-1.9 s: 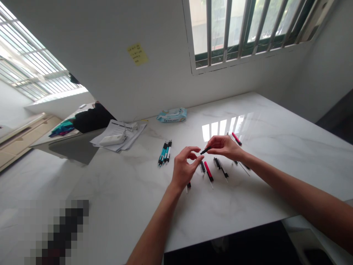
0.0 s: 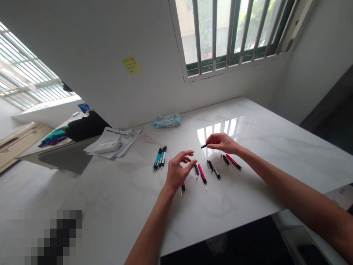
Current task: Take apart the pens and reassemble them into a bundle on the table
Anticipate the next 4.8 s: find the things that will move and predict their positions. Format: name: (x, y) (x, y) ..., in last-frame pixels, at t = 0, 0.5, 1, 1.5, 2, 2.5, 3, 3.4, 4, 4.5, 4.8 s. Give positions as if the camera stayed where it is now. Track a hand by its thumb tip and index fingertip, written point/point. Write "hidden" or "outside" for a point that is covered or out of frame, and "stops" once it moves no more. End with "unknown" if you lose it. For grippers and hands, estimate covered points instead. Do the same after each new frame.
black pen grip section: (205, 146) (199, 157) (196, 157) stops
right hand: (207, 149)/(207, 147) (202, 158)/(199, 154) (220, 135)/(219, 134) (201, 153)/(201, 148) (200, 155)/(200, 151) (200, 155)/(200, 151) (200, 155)/(199, 152) (199, 155)/(199, 153) (199, 155)/(199, 156) stops

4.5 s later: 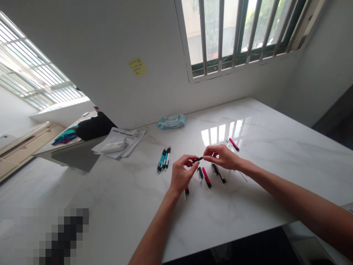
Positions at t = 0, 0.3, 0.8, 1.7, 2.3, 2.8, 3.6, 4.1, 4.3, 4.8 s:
black pen grip section: (198, 159) (198, 160) (199, 160) (192, 156) (187, 153) (185, 153) (188, 155) (184, 154) (186, 155) (191, 157)
red pen barrel: (234, 144) (234, 144) (234, 144) (234, 144) (229, 141) (226, 135) (186, 174) (181, 170) (182, 171) (185, 173)
left hand: (199, 162)/(199, 160) (199, 162)/(200, 160) (200, 162)/(200, 161) (195, 156)/(194, 156) (193, 156)/(193, 156) (192, 156)/(192, 155) (194, 159)/(196, 157) (190, 157)/(190, 154) (191, 158)/(192, 154) (196, 161)/(197, 157)
right hand: (204, 159)/(204, 159) (204, 159)/(205, 160) (205, 160)/(206, 161) (212, 155)/(208, 151) (235, 144)/(227, 136) (228, 135)/(227, 133) (195, 169)/(199, 166) (230, 144)/(231, 141) (229, 146)/(230, 145) (206, 153)/(205, 150)

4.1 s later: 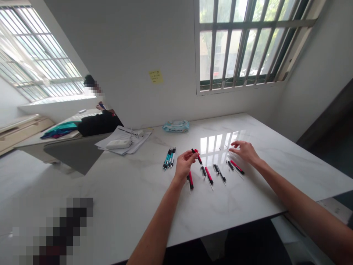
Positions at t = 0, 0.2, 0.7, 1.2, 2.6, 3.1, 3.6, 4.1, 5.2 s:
black pen grip section: (193, 151) (195, 151) (199, 154) (201, 157) (201, 156) (201, 157) (197, 154) (195, 155) (197, 157)
thin pen ink refill: hidden hidden hidden hidden (230, 148) (212, 143) (201, 151) (203, 150) (207, 152)
left hand: (199, 153)/(198, 152) (200, 153)/(199, 152) (204, 157)/(203, 155) (206, 159)/(206, 157) (205, 158)/(205, 157) (206, 159)/(205, 157) (203, 155)/(202, 153) (199, 157)/(200, 155) (199, 158)/(202, 156)
right hand: (229, 148)/(230, 146) (229, 150)/(229, 150) (212, 150)/(211, 149) (205, 156)/(204, 155) (233, 149)/(230, 149) (211, 145)/(210, 145) (214, 143)/(213, 142) (219, 147)/(216, 146) (213, 152)/(209, 142)

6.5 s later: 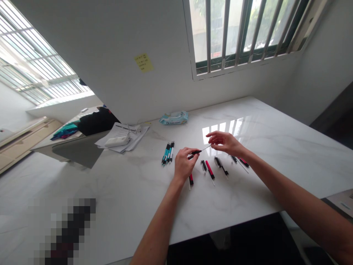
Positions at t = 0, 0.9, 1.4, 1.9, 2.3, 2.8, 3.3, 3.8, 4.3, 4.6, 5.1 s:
black pen grip section: (196, 152) (201, 153) (215, 136) (215, 140) (212, 142) (208, 148) (205, 150) stops
silver pen tip: hidden hidden (218, 131) (220, 138) (217, 142) (213, 147) stops
right hand: (212, 147)/(206, 138) (206, 154)/(206, 152) (218, 133)/(217, 130) (212, 144)/(209, 135) (211, 146)/(208, 139) (208, 151)/(206, 147) (207, 151)/(206, 148) (209, 150)/(207, 148) stops

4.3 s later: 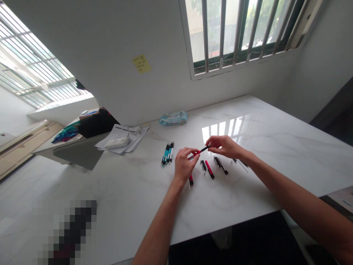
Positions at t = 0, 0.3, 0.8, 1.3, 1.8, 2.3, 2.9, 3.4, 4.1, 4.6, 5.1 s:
black pen grip section: (204, 149) (204, 149) (204, 150) (204, 150) (203, 151) (204, 151) (204, 150) (205, 151) (196, 155) hidden hidden
red pen barrel: (195, 154) (195, 155) (195, 154) (195, 154) (195, 154) (195, 154) (195, 154) (196, 154) (188, 154) (172, 152) (172, 151)
left hand: (198, 154)/(200, 153) (198, 154)/(200, 153) (198, 155)/(200, 153) (199, 155)/(201, 153) (198, 154)/(201, 153) (199, 155)/(201, 153) (199, 155)/(201, 153) (199, 154)/(201, 153) (187, 152)/(190, 144) (165, 150)/(167, 144) (167, 150)/(169, 145)
right hand: (208, 150)/(206, 147) (207, 150)/(207, 148) (207, 151)/(207, 149) (208, 151)/(207, 149) (209, 150)/(208, 149) (209, 150)/(209, 150) (209, 150)/(209, 150) (209, 150)/(211, 152) (202, 156)/(200, 157) (180, 164)/(176, 167) (189, 170)/(180, 159)

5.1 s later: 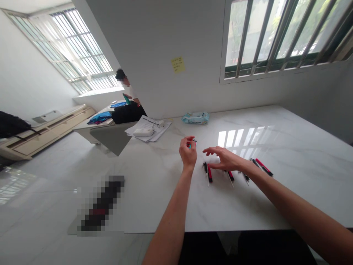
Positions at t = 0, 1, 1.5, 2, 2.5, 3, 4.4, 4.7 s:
black pen grip section: (205, 167) (207, 161) (210, 159) (212, 146) (195, 145) (201, 154) (203, 155) (204, 155)
silver pen tip: hidden (205, 164) (205, 164) (205, 164) (207, 158) (209, 152) stops
left hand: (191, 142)/(194, 138) (197, 143)/(200, 140) (202, 143)/(204, 141) (216, 148)/(214, 145) (198, 146)/(197, 143) (202, 155)/(199, 152) (205, 158)/(202, 153) (206, 158)/(202, 153)
right hand: (210, 165)/(203, 153) (208, 167)/(202, 160) (211, 160)/(206, 157) (214, 145)/(215, 143) (204, 163)/(199, 158) (210, 152)/(210, 148) (209, 154)/(208, 155) (209, 155)/(208, 157)

